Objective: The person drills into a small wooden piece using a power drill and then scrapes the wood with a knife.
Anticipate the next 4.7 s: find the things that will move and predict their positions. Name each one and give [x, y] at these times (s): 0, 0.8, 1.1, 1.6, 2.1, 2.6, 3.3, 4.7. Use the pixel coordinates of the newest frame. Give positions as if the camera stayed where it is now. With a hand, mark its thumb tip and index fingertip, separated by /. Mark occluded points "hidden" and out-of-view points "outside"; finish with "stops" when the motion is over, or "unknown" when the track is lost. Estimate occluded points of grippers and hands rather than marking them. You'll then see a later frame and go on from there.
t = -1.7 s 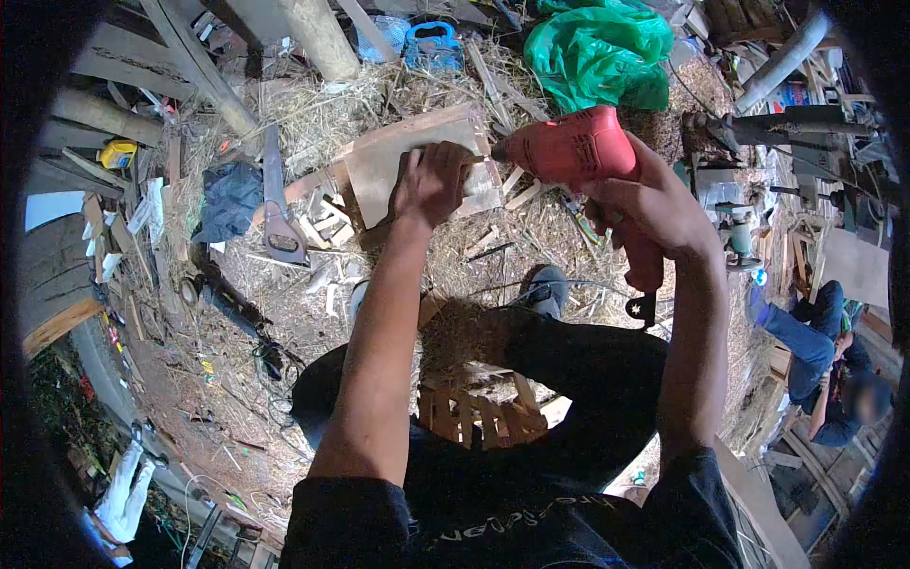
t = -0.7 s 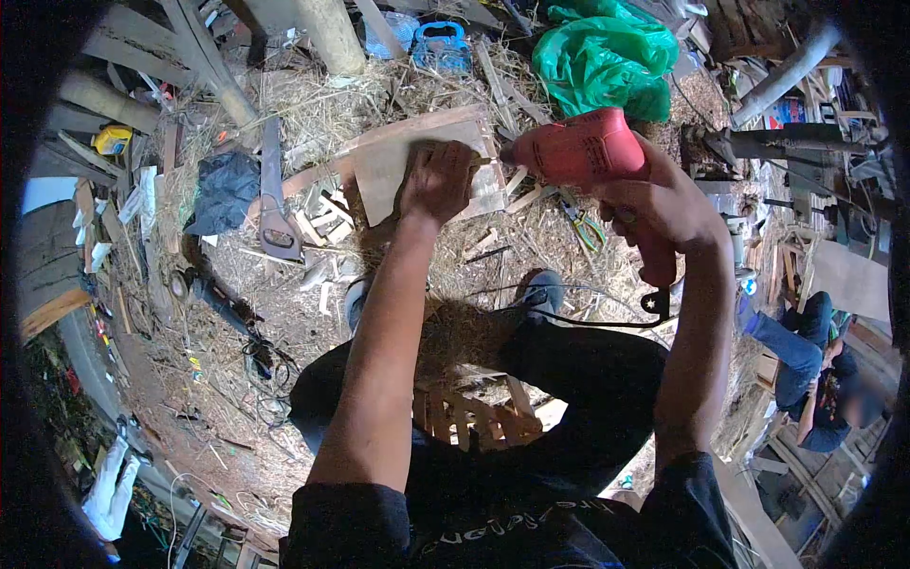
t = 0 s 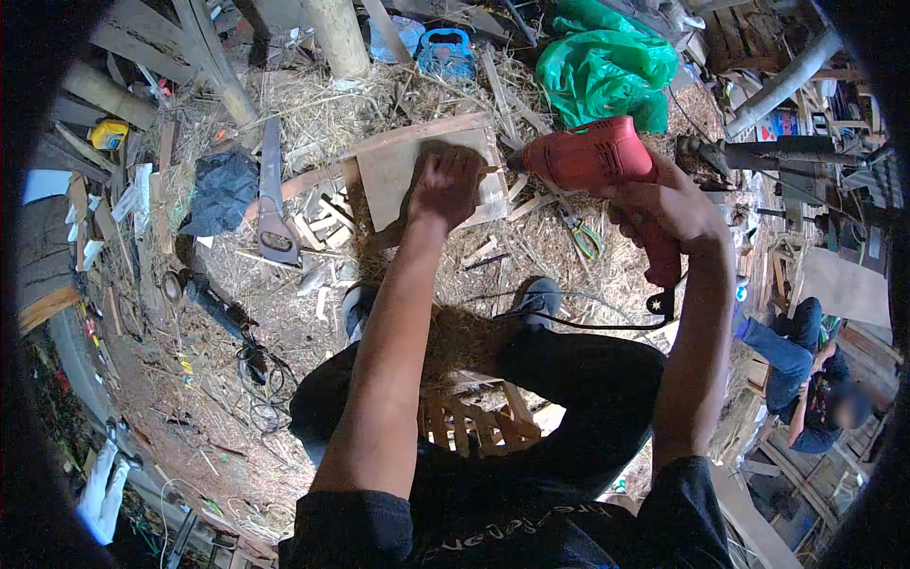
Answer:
red power drill: [594, 158] [592, 158] [591, 158] [589, 160] [586, 159] [582, 160] [581, 162] [604, 179]
right hand: [611, 195]/[604, 151] [609, 196]/[599, 153] [608, 195]/[600, 164] [602, 194]/[596, 163] [599, 196]/[592, 159] [595, 195]/[589, 156] [592, 199]/[585, 151] [611, 219]/[612, 166]

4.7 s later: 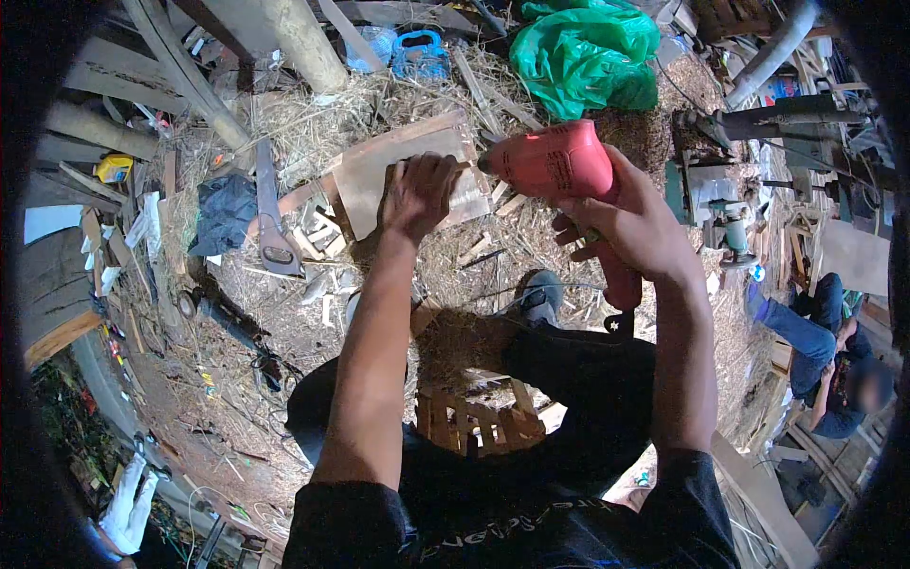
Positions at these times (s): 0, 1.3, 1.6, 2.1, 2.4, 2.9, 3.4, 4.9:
red power drill: [559, 164] [557, 154] [559, 154] [556, 147] [549, 142] [540, 139] [536, 125] [530, 131]
right hand: [568, 206]/[570, 148] [570, 197]/[569, 144] [572, 193]/[571, 144] [562, 185]/[557, 146] [550, 183]/[549, 142] [552, 178]/[546, 132] [548, 158]/[542, 127] [544, 166]/[532, 133]

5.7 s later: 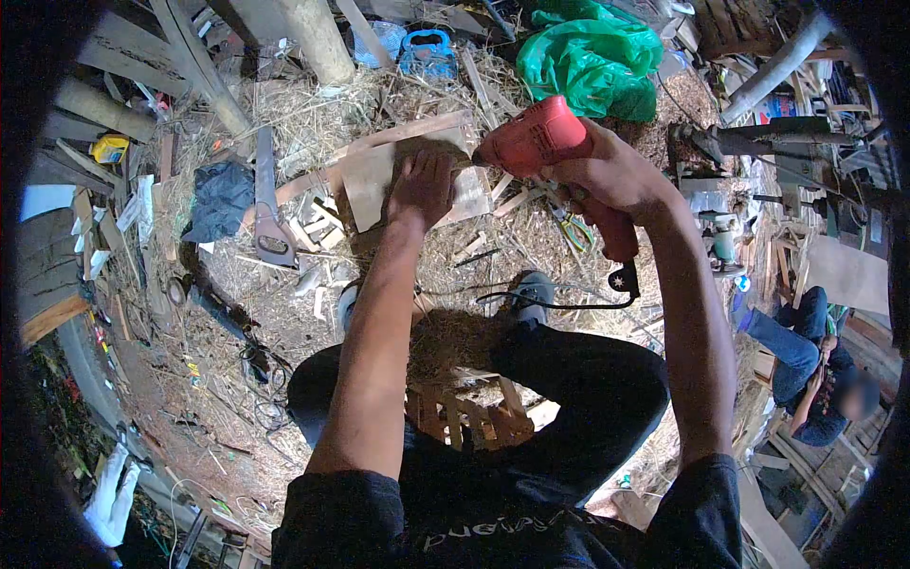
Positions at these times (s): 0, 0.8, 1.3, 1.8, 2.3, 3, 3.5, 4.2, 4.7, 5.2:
red power drill: [539, 139] [552, 146] [567, 158] [678, 377] hidden [775, 568] [699, 286] [689, 290] [645, 385] [645, 385]
small wooden piece: [461, 165] [461, 164] [465, 174] [473, 196] [376, 196] [511, 177] [521, 200] [530, 192] [514, 123] [440, 129]
knife: hidden hidden hidden hidden hidden [547, 178] [547, 178] [547, 178] [514, 145] [594, 112]
left hand: [452, 182]/[445, 153] [452, 182]/[454, 156] [451, 179]/[449, 164] [461, 204]/[464, 196] [372, 217]/[379, 192] [518, 186]/[507, 186] [521, 205]/[516, 207] [531, 198]/[529, 196] [513, 106]/[529, 106] [429, 122]/[441, 92]
right hand: [548, 174]/[538, 131] [551, 176]/[546, 139] [562, 192]/[566, 144] [580, 241]/[584, 180] [650, 300]/[663, 218] [665, 224]/[647, 205] [608, 219]/[593, 206] [606, 219]/[613, 217] [509, 151]/[513, 139] [562, 95]/[569, 74]

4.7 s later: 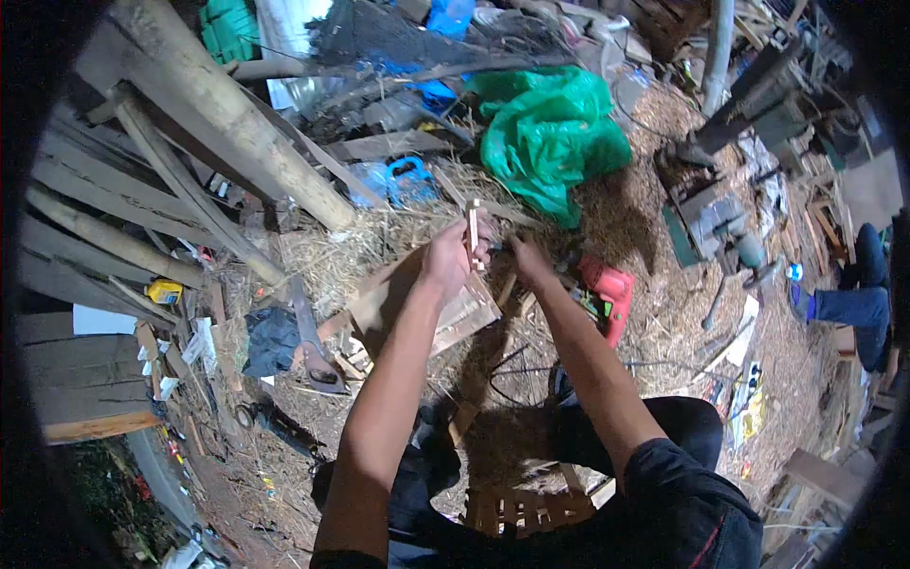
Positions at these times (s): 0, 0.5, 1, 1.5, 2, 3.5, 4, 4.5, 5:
small wooden piece: [473, 233] [369, 280] [320, 397] [330, 466] [354, 482] [362, 472] [324, 478] [436, 515] [396, 503]
knife: [502, 245] [476, 219] hidden outside outside hidden hidden outside outside
left hand: [465, 219]/[483, 211] [353, 281]/[362, 250] [278, 389]/[285, 336] [302, 460]/[314, 420] [323, 475]/[348, 451] [320, 462]/[354, 448] [324, 488]/[331, 457] [338, 499]/[406, 501] [374, 484]/[406, 497]
right hand: [510, 248]/[511, 235] [489, 196]/[493, 171] [437, 509]/[411, 491] [423, 533]/[381, 524] [449, 516]/[407, 507] [413, 565]/[397, 520] [402, 520]/[420, 484] [452, 501]/[433, 470] [425, 515]/[426, 486]

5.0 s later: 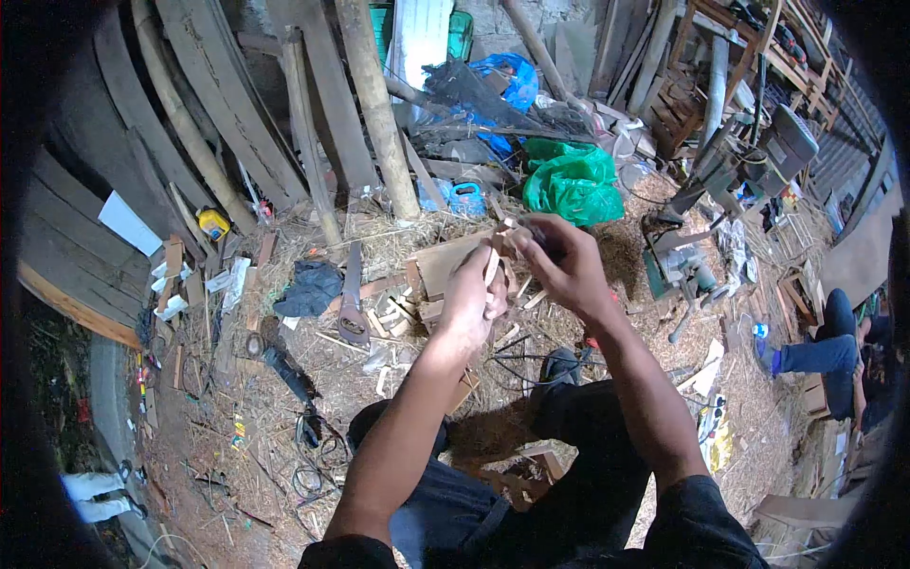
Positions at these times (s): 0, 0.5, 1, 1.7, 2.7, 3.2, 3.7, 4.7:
small wooden piece: [495, 256] [488, 255] [495, 254] [490, 254] [498, 259] [488, 228] [488, 230] [452, 227]
knife: [505, 219] [482, 270] [492, 258] [477, 255] [487, 244] [544, 194] [585, 189] [510, 219]
left hand: [483, 247]/[499, 257] [471, 246]/[482, 228] [487, 247]/[491, 235] [486, 248]/[489, 233] [488, 251]/[502, 254] [477, 233]/[475, 220] [484, 243]/[476, 244] [440, 232]/[459, 216]
right hand: [520, 242]/[523, 228] [509, 277]/[515, 271] [527, 258]/[526, 254] [516, 254]/[517, 256] [513, 250]/[526, 260] [502, 238]/[496, 235] [535, 215]/[534, 227] [536, 231]/[526, 263]

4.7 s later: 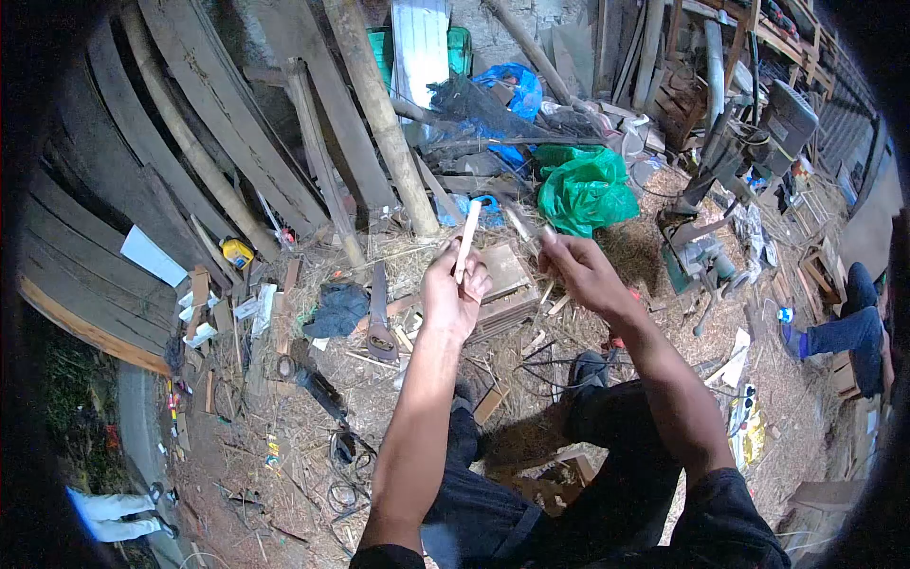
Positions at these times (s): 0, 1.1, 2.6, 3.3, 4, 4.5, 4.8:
small wooden piece: [466, 240] [508, 276] [520, 249] [515, 261] [507, 248] [511, 248] [467, 228]
knife: [520, 228] [507, 252] [516, 263] [513, 241] [492, 231] [494, 238] [520, 222]
left hand: [456, 246]/[472, 229] [495, 264]/[514, 269] [511, 249]/[516, 221] [504, 256]/[519, 249] [494, 241]/[509, 225] [497, 246]/[515, 242] [456, 231]/[467, 217]
right hand: [545, 236]/[540, 269] [544, 261]/[570, 294] [530, 255]/[549, 262] [537, 246]/[543, 248] [515, 244]/[526, 248] [527, 231]/[532, 234] [518, 257]/[539, 264]

